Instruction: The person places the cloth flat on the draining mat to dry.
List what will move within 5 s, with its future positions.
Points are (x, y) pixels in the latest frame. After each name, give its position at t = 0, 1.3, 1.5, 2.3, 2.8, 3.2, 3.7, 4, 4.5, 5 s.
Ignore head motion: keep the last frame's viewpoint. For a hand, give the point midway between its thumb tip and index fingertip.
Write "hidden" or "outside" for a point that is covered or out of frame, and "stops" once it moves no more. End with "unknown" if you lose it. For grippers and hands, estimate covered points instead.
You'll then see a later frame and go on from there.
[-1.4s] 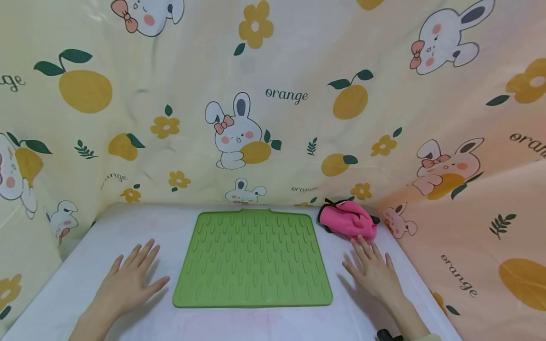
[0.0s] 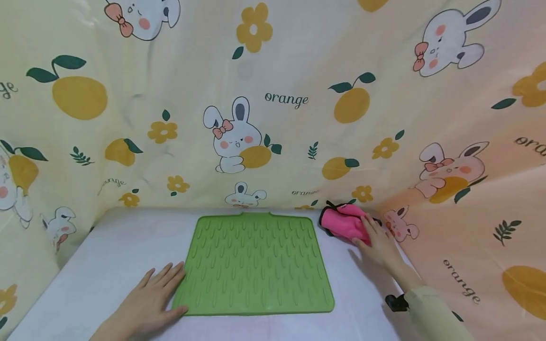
pink cloth with black trim: (346, 223) (345, 224) (346, 224) (345, 225) (341, 226) (338, 225) (321, 225) (308, 226) (288, 233) (271, 239)
right hand: (362, 228) (357, 229) (360, 229) (367, 220) (365, 216) (359, 210) (342, 205) (330, 206) (307, 212) (286, 219)

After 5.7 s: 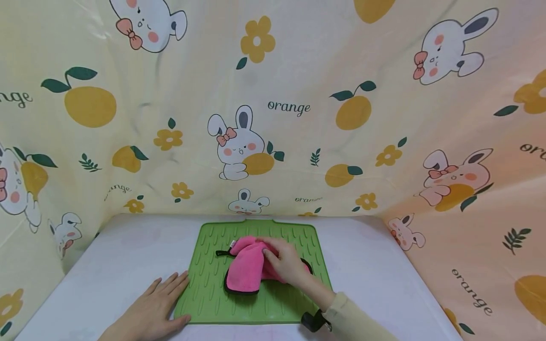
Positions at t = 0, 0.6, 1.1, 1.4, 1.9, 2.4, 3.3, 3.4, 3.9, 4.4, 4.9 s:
right hand: (265, 244) (264, 255) (265, 252) (268, 250) (282, 252) (297, 269) (302, 285) stops

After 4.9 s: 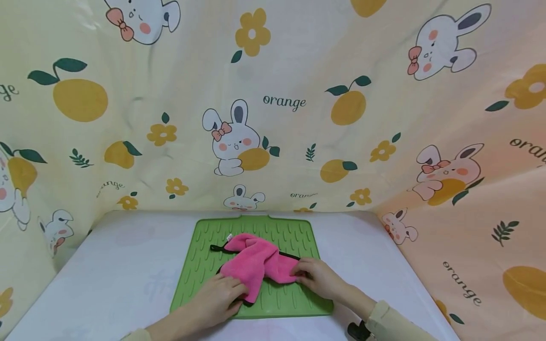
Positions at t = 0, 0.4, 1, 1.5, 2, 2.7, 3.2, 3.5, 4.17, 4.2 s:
pink cloth with black trim: (256, 263) (257, 260) (256, 252) stops
left hand: (250, 299) (241, 290) (218, 252) (212, 234) (206, 238) (222, 254) (240, 268) stops
right hand: (298, 278) (301, 271) (305, 257) (309, 247) (307, 246) (316, 252) (318, 258) stops

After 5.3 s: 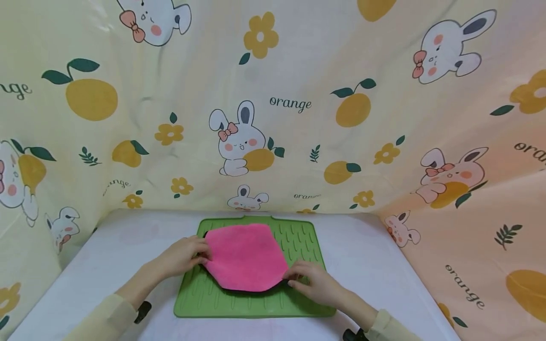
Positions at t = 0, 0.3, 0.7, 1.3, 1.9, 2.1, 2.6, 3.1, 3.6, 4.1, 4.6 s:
pink cloth with black trim: (246, 257) (245, 257) (245, 258) (246, 258) (248, 259) (248, 259) (248, 258) (248, 257) (249, 258) (255, 262) (254, 269)
left hand: (214, 260) (215, 260) (215, 263) (218, 279) (229, 282) (231, 281) (231, 278) (226, 276) (222, 285) (225, 294) (221, 303)
right hand: (291, 281) (287, 290) (287, 290) (295, 280) (292, 285) (292, 287) (294, 293) (297, 284) (305, 274) (315, 288) (311, 296)

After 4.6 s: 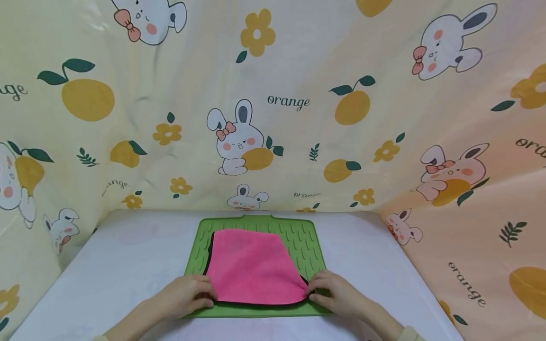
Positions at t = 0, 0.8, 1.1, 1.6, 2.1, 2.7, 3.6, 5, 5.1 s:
left hand: (221, 302) (222, 282) (222, 284) (219, 285) (219, 284) (217, 290) (218, 254) (225, 249) (226, 249)
right hand: (311, 295) (303, 273) (303, 272) (304, 272) (314, 269) (317, 274) (296, 247) (261, 241) (257, 239)

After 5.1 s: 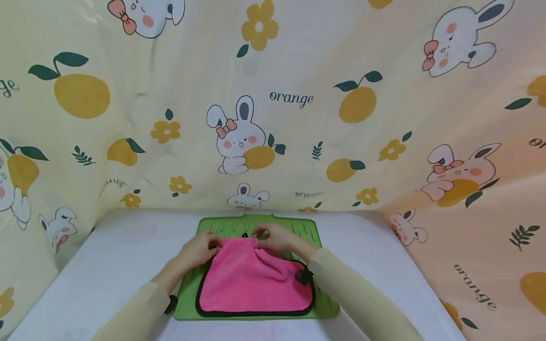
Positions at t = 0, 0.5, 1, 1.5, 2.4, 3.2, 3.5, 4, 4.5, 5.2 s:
left hand: (226, 249) (226, 247) (227, 240) (221, 235) (217, 241) (218, 231) (220, 236) (220, 228) stops
right hand: (258, 240) (248, 233) (249, 233) (273, 218) (300, 214) (292, 218) (291, 221) (298, 215) (307, 219) (305, 225)

